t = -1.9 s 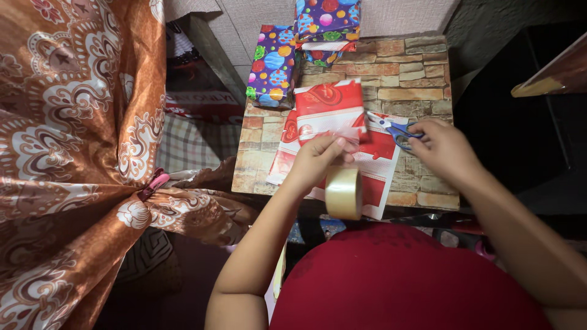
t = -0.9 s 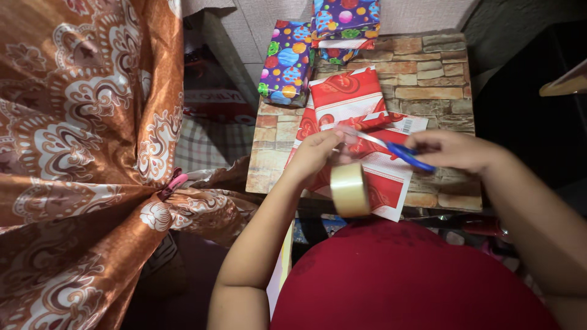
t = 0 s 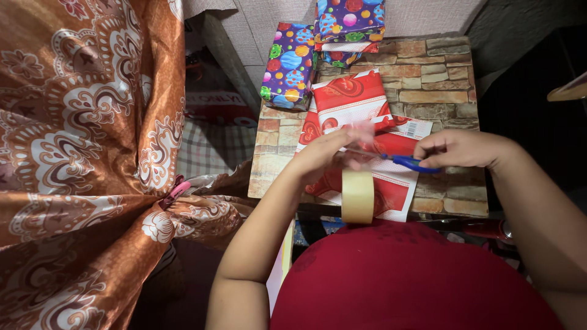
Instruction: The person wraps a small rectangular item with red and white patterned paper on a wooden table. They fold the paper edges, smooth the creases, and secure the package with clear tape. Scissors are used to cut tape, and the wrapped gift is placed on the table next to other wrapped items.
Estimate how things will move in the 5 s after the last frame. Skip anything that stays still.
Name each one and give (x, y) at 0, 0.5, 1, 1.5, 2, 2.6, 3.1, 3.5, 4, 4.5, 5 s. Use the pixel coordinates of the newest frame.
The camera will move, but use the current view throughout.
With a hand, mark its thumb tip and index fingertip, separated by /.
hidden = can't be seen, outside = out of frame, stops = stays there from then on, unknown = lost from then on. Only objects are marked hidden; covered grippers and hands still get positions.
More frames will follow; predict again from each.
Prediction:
blue-handled scissors: (396, 159) (396, 146) (393, 152) (393, 152) (393, 152) (393, 152) (393, 152) (393, 152) (413, 158) (413, 160) (407, 170)
roll of clear tape: (358, 196) (358, 192) (356, 195) (358, 160) (355, 151) (346, 152) (344, 152) (351, 151) stops
strip of clear tape: (360, 136) (351, 130) (371, 131) (322, 152) (311, 175) (305, 169) (297, 168) (352, 161) (392, 154) (384, 137) (378, 124)
left hand: (352, 134)/(369, 142) (352, 164)/(362, 122) (359, 170)/(361, 129) (331, 157)/(330, 155) (326, 188)/(321, 185) (306, 178)/(304, 176) (307, 175)/(296, 154) (343, 159)/(342, 154) (379, 155)/(381, 147) (377, 135)/(377, 132) (367, 130)/(358, 119)
right hand: (424, 168)/(420, 168) (419, 159)/(423, 147) (397, 134)/(396, 133) (351, 186)/(367, 152) (345, 181)/(352, 154) (335, 180)/(340, 156) (338, 187)/(341, 153) (389, 158)/(386, 134) (423, 171)/(430, 162) (419, 177)/(409, 172) (418, 192)/(403, 180)

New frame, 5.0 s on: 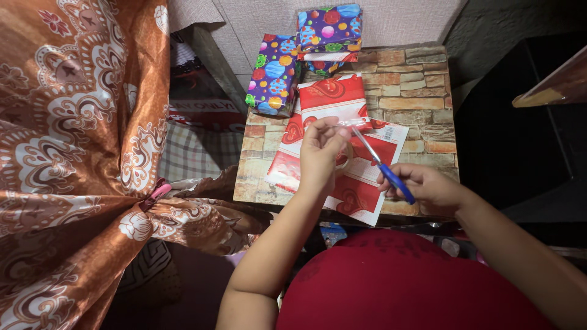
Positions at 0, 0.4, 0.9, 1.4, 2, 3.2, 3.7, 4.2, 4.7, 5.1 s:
blue-handled scissors: (384, 170) (378, 166) (374, 166) (383, 173) (395, 177) stops
strip of clear tape: (354, 125) (354, 125) (342, 138) (329, 148) (339, 161) (348, 163) (350, 165) (351, 165) (351, 167) (351, 170)
left hand: (344, 131)/(336, 120) (349, 140)/(343, 127) (339, 151)/(336, 138) (323, 145)/(318, 140) (333, 169)/(329, 153) (342, 171)/(342, 152) (342, 175)/(343, 155) (344, 175)/(345, 157) (342, 178)/(345, 160) (342, 182)/(345, 161)
right hand: (397, 192)/(384, 180) (390, 185)/(380, 181) (389, 182)/(378, 179) (395, 192)/(387, 184) (418, 192)/(412, 190) stops

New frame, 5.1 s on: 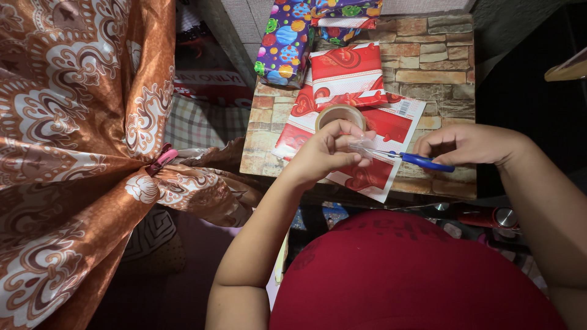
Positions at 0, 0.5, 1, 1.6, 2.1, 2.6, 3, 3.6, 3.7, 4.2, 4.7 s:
blue-handled scissors: (406, 158) (403, 153) (396, 136) stops
strip of clear tape: (364, 146) (360, 147) (363, 147) (369, 154) (383, 172) (393, 150) (401, 169) (428, 176) (423, 181) (427, 193) (397, 190)
left hand: (355, 158)/(359, 137) (348, 156)/(353, 127) (351, 161)/(358, 123) (365, 159)/(359, 130) (376, 166)/(375, 133) (388, 178)/(387, 140) (396, 196)/(395, 161) (412, 183)/(414, 167) (409, 180)/(410, 172) (416, 189)/(417, 184) (395, 181)/(396, 176)
right hand: (432, 169)/(425, 168) (431, 165)/(421, 163) (410, 142)/(419, 139) (374, 166)/(376, 166) (391, 180)/(391, 181) (415, 190)/(422, 186) (420, 190)/(444, 173) (442, 187)/(443, 185) (457, 183)/(459, 178) (463, 182)/(470, 175) (461, 185)/(458, 182)

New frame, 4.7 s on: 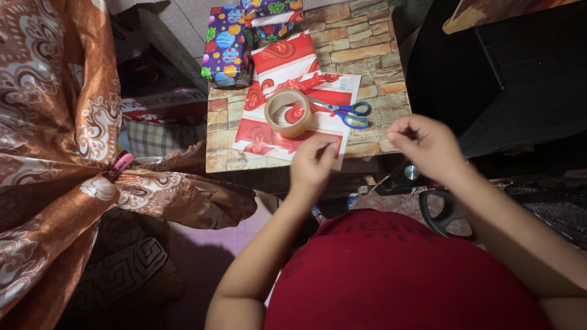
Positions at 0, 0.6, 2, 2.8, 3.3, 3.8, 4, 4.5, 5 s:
strip of clear tape: (338, 154) (369, 163) (350, 157) (334, 159) (334, 157) hidden hidden hidden hidden
left hand: (334, 146)/(335, 142) (358, 177)/(361, 170) (348, 167)/(342, 147) (324, 151)/(317, 149) (327, 155)/(321, 150) (325, 155)/(320, 146) (315, 162)/(319, 144) (295, 142)/(286, 132) (248, 127)/(250, 124)
right hand: (390, 137)/(389, 136) (380, 155)/(382, 148) (363, 158)/(364, 156) (344, 159)/(352, 155) (343, 160)/(351, 156) (366, 128)/(365, 122) (350, 144)/(344, 135) (316, 132)/(306, 121) (279, 132)/(274, 115)

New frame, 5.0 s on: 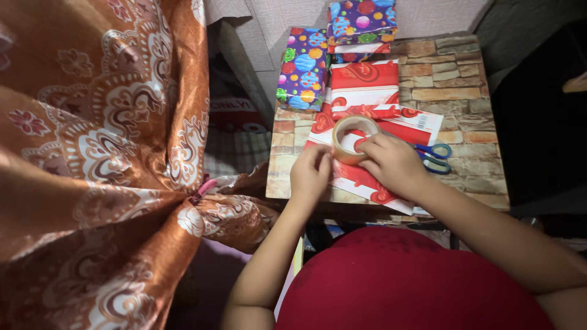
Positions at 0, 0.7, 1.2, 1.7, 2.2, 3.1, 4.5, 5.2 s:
blue-handled scissors: (423, 154) (423, 154) (423, 154) (423, 154) (423, 154) (428, 122) (429, 148) (406, 127)
roll of clear tape: (355, 140) (354, 138) (384, 159) (390, 152) (381, 162) (372, 164) (378, 173) (376, 151)
red and white wrapping paper sheet: (371, 156) (384, 134) stops
strip of clear tape: hidden hidden hidden hidden hidden hidden (378, 121) (349, 103)
left hand: (328, 156)/(329, 151) (331, 153)/(330, 149) (379, 147)/(378, 141) (414, 162)/(384, 104) (387, 153)/(373, 136) (383, 131)/(385, 130) (375, 149)/(384, 107) (359, 134)/(345, 84)
right hand: (359, 165)/(358, 148) (363, 166)/(382, 106) (382, 177)/(373, 121) (392, 135)/(388, 133) (403, 130)/(388, 131) (440, 133)/(456, 118) (449, 151)/(435, 149) (422, 133)/(426, 123)

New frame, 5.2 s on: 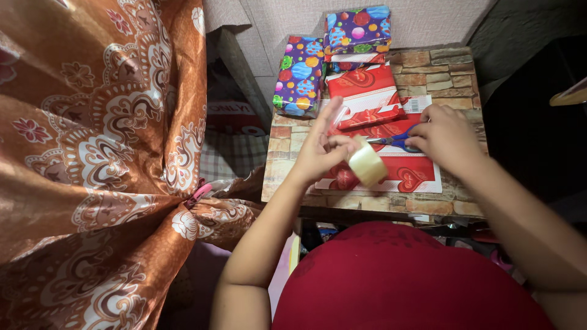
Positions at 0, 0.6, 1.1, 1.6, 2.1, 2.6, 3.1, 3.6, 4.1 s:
blue-handled scissors: (396, 140) (396, 142) (396, 142) (396, 142) (396, 142) (396, 142) (401, 145) (403, 155) (395, 163)
roll of clear tape: (366, 163) (346, 149) (339, 144) stops
strip of clear tape: (339, 117) (297, 156) (276, 162) (332, 163) (368, 153) (368, 159) (368, 154) (359, 147) (345, 145)
left hand: (348, 147)/(335, 98) (320, 164)/(281, 141) (278, 165)/(264, 144) (337, 177)/(325, 139) (349, 166)/(348, 150) (361, 159)/(362, 150) (359, 163)/(366, 151) (353, 155)/(357, 139) (337, 150)/(339, 132)
right hand: (411, 146)/(415, 136) (336, 179)/(321, 157) (331, 182)/(317, 152) (347, 166)/(342, 164) (383, 147)/(377, 141) (403, 142)/(401, 127) (412, 158)/(419, 148) (423, 167)/(411, 159) (416, 177)/(403, 170)

